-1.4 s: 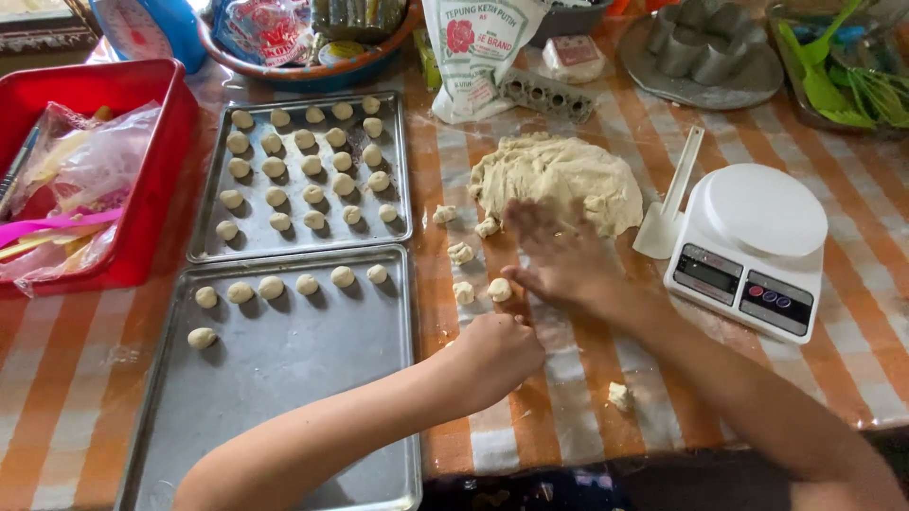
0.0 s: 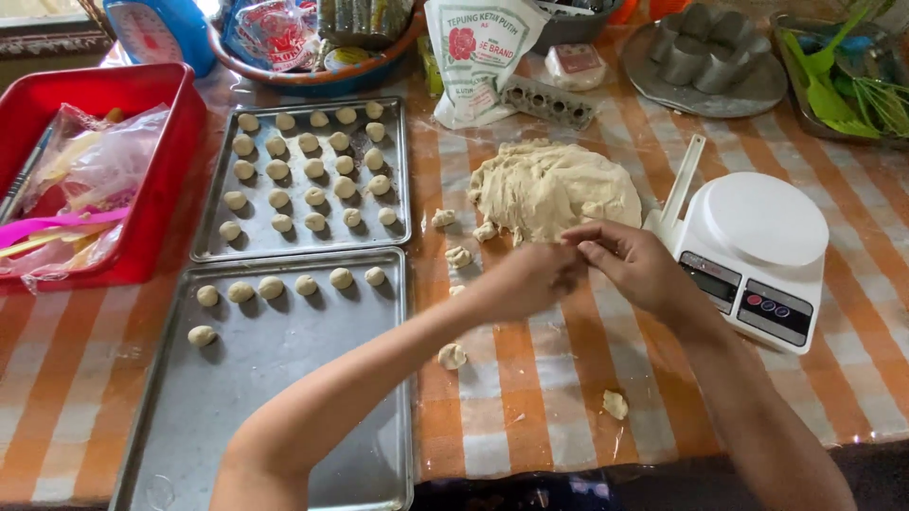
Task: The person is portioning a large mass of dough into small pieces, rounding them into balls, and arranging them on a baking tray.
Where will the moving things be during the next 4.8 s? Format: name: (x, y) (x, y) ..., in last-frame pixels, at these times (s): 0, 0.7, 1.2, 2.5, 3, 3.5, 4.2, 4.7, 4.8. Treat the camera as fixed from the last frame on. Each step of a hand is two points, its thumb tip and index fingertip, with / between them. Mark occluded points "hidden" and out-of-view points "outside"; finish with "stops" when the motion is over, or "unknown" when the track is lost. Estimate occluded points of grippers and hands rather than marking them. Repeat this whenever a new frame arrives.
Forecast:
small dough piece: hidden (548, 251) (553, 245) (544, 291) hidden hidden hidden hidden hidden
left hand: (566, 294)/(565, 289) (557, 252)/(562, 239) (559, 244)/(558, 241) (545, 311)/(559, 291) (543, 327)/(558, 300) (535, 328)/(557, 313) (592, 360)/(587, 314) (590, 366)/(591, 322) (578, 358)/(575, 318)
right hand: (581, 242)/(563, 229) (556, 258)/(552, 241) (568, 244)/(562, 240) (574, 208)/(571, 209) (598, 234)/(582, 229) (580, 233)/(581, 226) (577, 235)/(579, 233) stops

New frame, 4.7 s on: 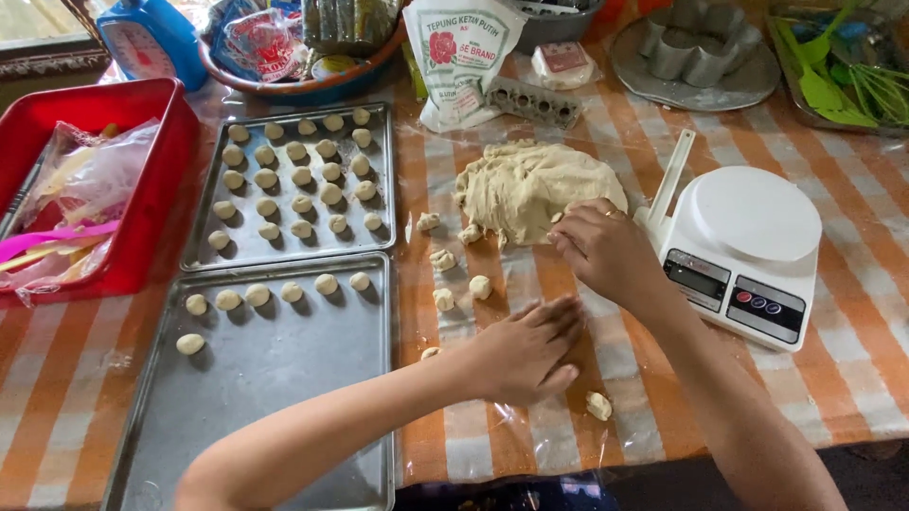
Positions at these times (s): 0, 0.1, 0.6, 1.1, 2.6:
left hand: (570, 368)/(573, 323) (558, 360)/(557, 319) (552, 354)/(551, 307) (572, 341)/(577, 299) (474, 336)/(485, 327)

